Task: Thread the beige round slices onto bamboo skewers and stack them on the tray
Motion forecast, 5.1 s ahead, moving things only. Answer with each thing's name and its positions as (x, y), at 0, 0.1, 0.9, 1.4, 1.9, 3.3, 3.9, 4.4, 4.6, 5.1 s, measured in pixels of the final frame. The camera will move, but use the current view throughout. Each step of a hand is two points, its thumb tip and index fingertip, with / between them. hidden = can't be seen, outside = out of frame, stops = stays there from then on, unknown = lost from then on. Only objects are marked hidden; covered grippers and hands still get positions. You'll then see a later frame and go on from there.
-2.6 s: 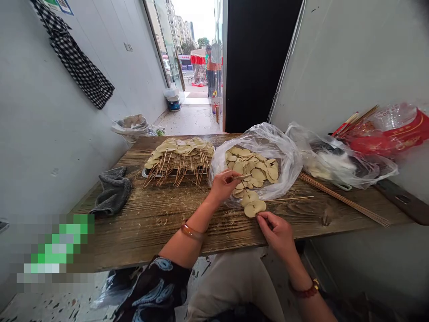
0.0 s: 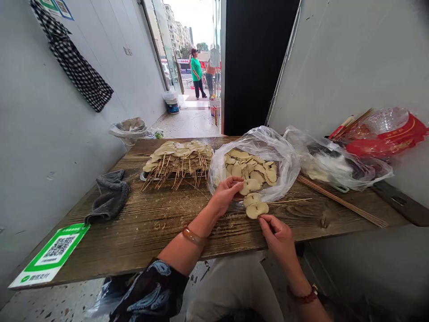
bamboo skewer with beige slices: (254, 205) (254, 205) (250, 199) (253, 201) (267, 196) (249, 205) stops
beige round slice: (244, 188) (244, 188) (246, 183) (248, 185) (267, 183) (244, 192) stops
left hand: (246, 183)/(244, 182) (244, 181)/(245, 181) (246, 183)/(249, 181) (250, 186)/(252, 187) (234, 174)/(235, 175) (232, 176)/(229, 174) stops
right hand: (262, 220)/(257, 222) (262, 221)/(257, 222) (260, 220)/(254, 219) (260, 220)/(255, 218) (270, 217)/(266, 213) (261, 225)/(256, 225) stops

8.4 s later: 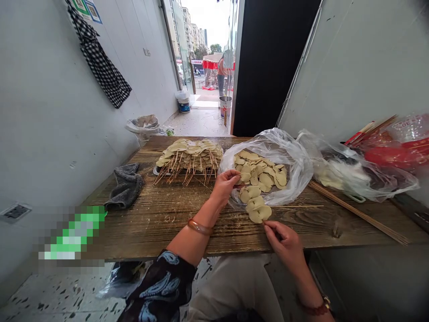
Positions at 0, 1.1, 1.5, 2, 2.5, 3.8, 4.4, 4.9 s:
bamboo skewer with beige slices: (256, 206) (258, 203) (252, 199) (254, 199) (257, 197) (258, 195) (257, 175) (191, 149)
left hand: (243, 176)/(241, 176) (248, 177)/(250, 179) (247, 178)/(250, 178) (251, 181)/(251, 183) (246, 174)/(252, 178) (256, 189)/(256, 187) (251, 187)/(252, 183) unknown
right hand: (267, 227)/(262, 227) (269, 226)/(264, 226) (266, 226)/(261, 224) (268, 225)/(262, 223) (270, 223)/(263, 220) (266, 223)/(262, 221) (264, 196)/(264, 194) (196, 155)/(200, 160)

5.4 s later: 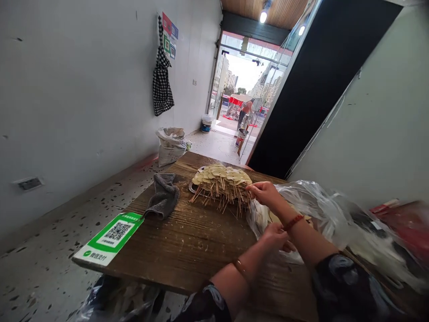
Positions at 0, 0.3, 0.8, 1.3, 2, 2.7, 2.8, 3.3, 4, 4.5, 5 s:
bare bamboo skewer: (338, 268) (338, 268) (338, 268) (327, 258) (349, 289) (342, 275) (325, 268) (319, 268) (317, 268) (318, 274) (306, 244)
right hand: (247, 187)/(246, 193) (311, 216)/(305, 219) (386, 278)/(376, 275) (347, 268)/(343, 265) (386, 320)/outside (349, 295)/(339, 291) (326, 280)/(317, 279) (323, 265)/(312, 272) (323, 265)/(310, 273) (322, 263)/(308, 269) (295, 232)/(288, 235)

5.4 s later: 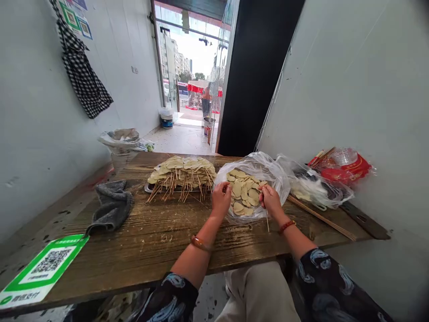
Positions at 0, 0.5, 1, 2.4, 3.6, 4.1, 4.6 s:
bare bamboo skewer: (265, 213) (272, 220) hidden hidden (293, 160) hidden hidden
clear plastic bag of beige slices: (250, 187) (253, 188) (258, 186) (268, 193) (267, 205) (269, 204) (271, 212)
left hand: (231, 188)/(231, 185) (235, 173)/(228, 159) (234, 170)/(233, 167) unknown
right hand: (263, 187)/(257, 189) (266, 195)/(259, 197) (271, 178)/(265, 178) (283, 178)/(275, 177) (283, 173)/(282, 175) (293, 176)/(291, 178) (282, 185)/(281, 171)

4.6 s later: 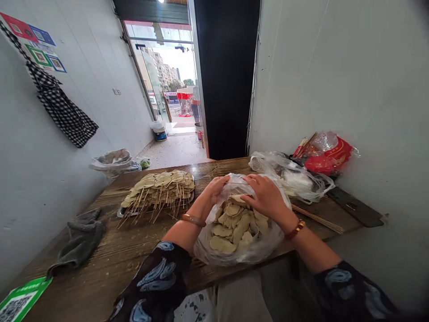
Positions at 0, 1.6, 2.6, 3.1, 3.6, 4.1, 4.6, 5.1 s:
clear plastic bag of beige slices: (238, 224) (236, 213) (230, 217) (228, 199) (228, 198) (228, 196) (232, 201) (224, 197)
right hand: (245, 193)/(245, 177) (247, 187)/(246, 177) (254, 193)/(253, 193) (249, 182)/(249, 180) (248, 183)/(245, 181) stops

